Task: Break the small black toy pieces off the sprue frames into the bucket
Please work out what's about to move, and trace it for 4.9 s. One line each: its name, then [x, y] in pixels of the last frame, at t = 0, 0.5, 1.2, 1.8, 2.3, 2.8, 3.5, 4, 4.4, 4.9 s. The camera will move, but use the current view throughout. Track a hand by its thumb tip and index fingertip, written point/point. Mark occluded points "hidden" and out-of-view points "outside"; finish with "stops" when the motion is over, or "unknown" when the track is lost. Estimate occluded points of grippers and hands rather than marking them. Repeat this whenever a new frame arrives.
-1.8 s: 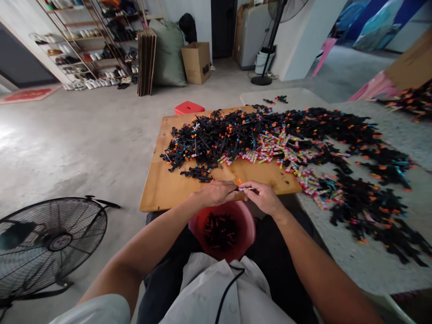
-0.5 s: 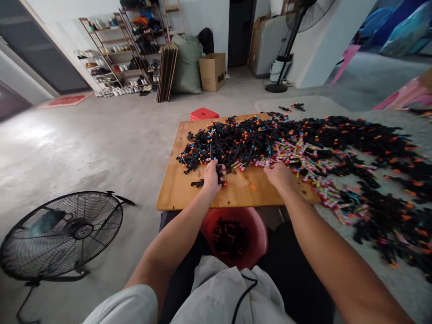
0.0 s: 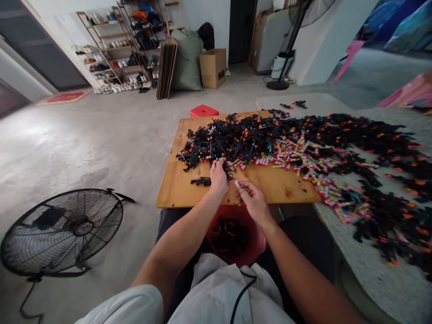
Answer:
black toy gun: [227, 169] [228, 170] [224, 209] hidden hidden hidden hidden hidden hidden hidden
small pink tube: [237, 184] [239, 184] [241, 220] hidden hidden hidden hidden hidden hidden hidden
small pink tube: hidden hidden hidden hidden [243, 167] [241, 170] [236, 185] [237, 187] [236, 188] [238, 198]
left hand: [225, 159]/[225, 161] [225, 156]/[226, 160] [211, 168]/[213, 166] [226, 176]/[223, 176] [215, 166]/[214, 169] [205, 159]/[210, 167] [209, 157]/[215, 166] [210, 158]/[215, 167] [209, 159]/[215, 169] [211, 163]/[217, 170]
right hand: [238, 189]/[237, 186] [241, 188]/[238, 185] [241, 224]/[242, 226] [243, 166]/[247, 169] [239, 168]/[242, 168] [235, 169]/[240, 172] [237, 185]/[236, 185] [238, 187]/[237, 187] [236, 188]/[235, 187] [239, 199]/[238, 200]

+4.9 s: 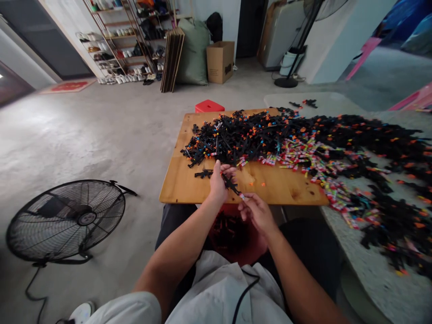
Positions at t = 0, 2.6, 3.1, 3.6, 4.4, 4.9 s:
black toy gun: [203, 174] [220, 174] hidden hidden hidden hidden
small pink tube: hidden [228, 192] [246, 220] hidden hidden hidden
black toy gun: hidden hidden [230, 163] [229, 166] [227, 177] [232, 174]
left hand: [217, 160]/[223, 167] [215, 159]/[217, 161] [227, 164]/[224, 162] [229, 172]/[228, 167] [235, 171]/[231, 172] [229, 159]/[233, 165]
right hand: [245, 198]/[244, 198] [228, 195]/[227, 195] [245, 215]/[247, 219] [241, 163]/[241, 161] [248, 182]/[249, 181] [240, 185]/[243, 185]

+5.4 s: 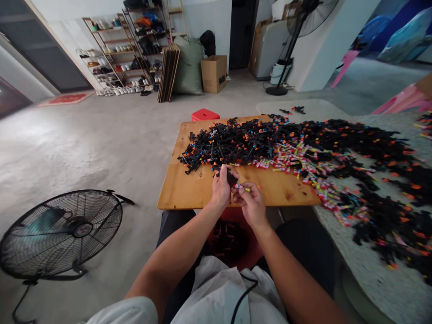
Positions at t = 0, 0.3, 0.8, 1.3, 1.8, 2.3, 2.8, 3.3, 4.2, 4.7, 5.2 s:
small pink and yellow tube: [244, 188] [247, 188] [245, 190] [244, 189] [237, 228] hidden hidden hidden hidden hidden hidden
black toy gun: hidden hidden hidden hidden hidden [221, 179] [221, 187] [221, 191] [233, 196] [234, 201] hidden
small pink tube: hidden hidden hidden hidden hidden hidden [237, 189] [238, 192] [245, 197] [244, 200] hidden
left hand: [225, 163]/[232, 170] [228, 165]/[234, 173] [226, 170]/[231, 176] [223, 174]/[231, 178] [219, 172]/[215, 170] [222, 186]/[223, 168] [216, 187]/[219, 175] [222, 194]/[226, 192] [236, 198]/[242, 195] [243, 203]/[241, 202] [227, 184]/[224, 180]
right hand: [240, 189]/[242, 188] [243, 188]/[245, 188] [240, 188]/[242, 189] [241, 187]/[242, 188] [244, 206]/[246, 212] [232, 173]/[234, 172] [235, 188]/[239, 189] [238, 191]/[239, 193] [245, 198]/[246, 198] [244, 198]/[245, 199] [258, 179]/[257, 183]

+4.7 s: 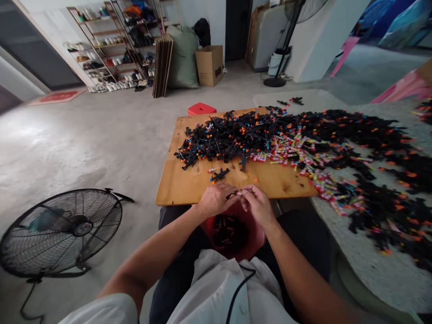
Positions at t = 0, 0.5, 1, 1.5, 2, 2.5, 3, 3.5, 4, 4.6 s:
black toy gun: [221, 175] [221, 174] [225, 180] [216, 185] [225, 186] [228, 189] [221, 217] hidden hidden hidden
small pink tube: hidden hidden hidden [250, 171] [234, 184] [237, 187] [239, 209] hidden hidden hidden
black toy gun: hidden hidden hidden hidden hidden hidden hidden [187, 158] [197, 164] [212, 168]
small pink and white tube: [212, 170] [212, 170] [212, 170] [212, 170] [212, 170] [212, 170] [212, 170] [210, 172] [211, 176] [214, 179]
left hand: [240, 197]/[238, 196] [224, 178]/[221, 174] [226, 184]/[226, 181] [218, 188]/[219, 189] [230, 191]/[229, 188] [234, 193]/[234, 189] [229, 192]/[229, 185] [192, 163]/[190, 158] [202, 164]/[202, 167] [218, 165]/[222, 169]
right hand: [241, 191]/[242, 192] [255, 172]/[254, 177] [255, 159]/[258, 157] [250, 174]/[251, 174] [236, 183]/[237, 183] [239, 185]/[236, 185] [239, 206]/[236, 207] [221, 175]/[216, 172] [214, 178]/[215, 180] unknown

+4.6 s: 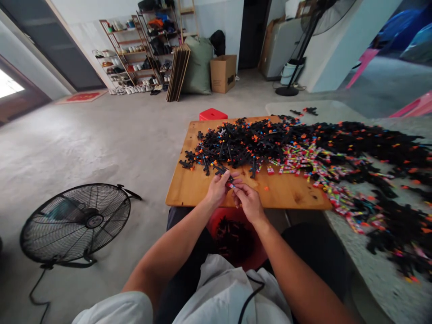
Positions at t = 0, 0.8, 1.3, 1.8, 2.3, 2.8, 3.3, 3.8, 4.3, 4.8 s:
small pink and white tube: [229, 184] [235, 188] [235, 188] [243, 218] hidden hidden hidden hidden hidden hidden
black toy gun: [186, 165] [186, 165] [186, 165] [187, 165] [195, 174] [221, 182] [229, 182] stops
small pink tube: hidden hidden hidden hidden [259, 169] [236, 189] [238, 191] [237, 193] stops
left hand: [230, 170]/[234, 174] [232, 172]/[233, 177] [231, 176]/[236, 185] [188, 175]/[193, 164] [196, 179]/[200, 174] [225, 182]/[227, 180] [227, 165]/[230, 172] [226, 165]/[230, 171] [227, 167]/[231, 172] [224, 170]/[230, 175]

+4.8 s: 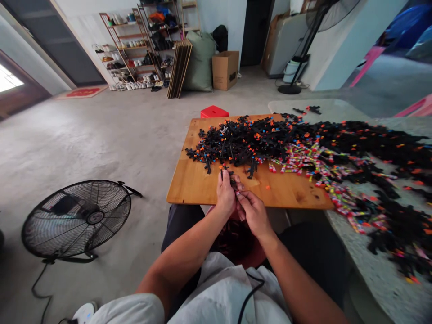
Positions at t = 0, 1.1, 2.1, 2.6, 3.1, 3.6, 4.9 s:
black toy gun: [232, 181] [247, 181] hidden hidden hidden hidden hidden
small pink tube: [239, 193] [256, 195] hidden hidden hidden hidden hidden
small pink and yellow tube: hidden hidden [268, 165] [255, 184] [260, 186] [258, 189] [259, 192]
left hand: [226, 168]/[232, 173] [255, 196]/[258, 201] unknown
right hand: [239, 194]/[238, 200] [258, 197]/[253, 199] [266, 168]/[267, 172] [251, 185]/[252, 184] [256, 186]/[257, 185] [257, 184]/[259, 187] [253, 191]/[253, 191]

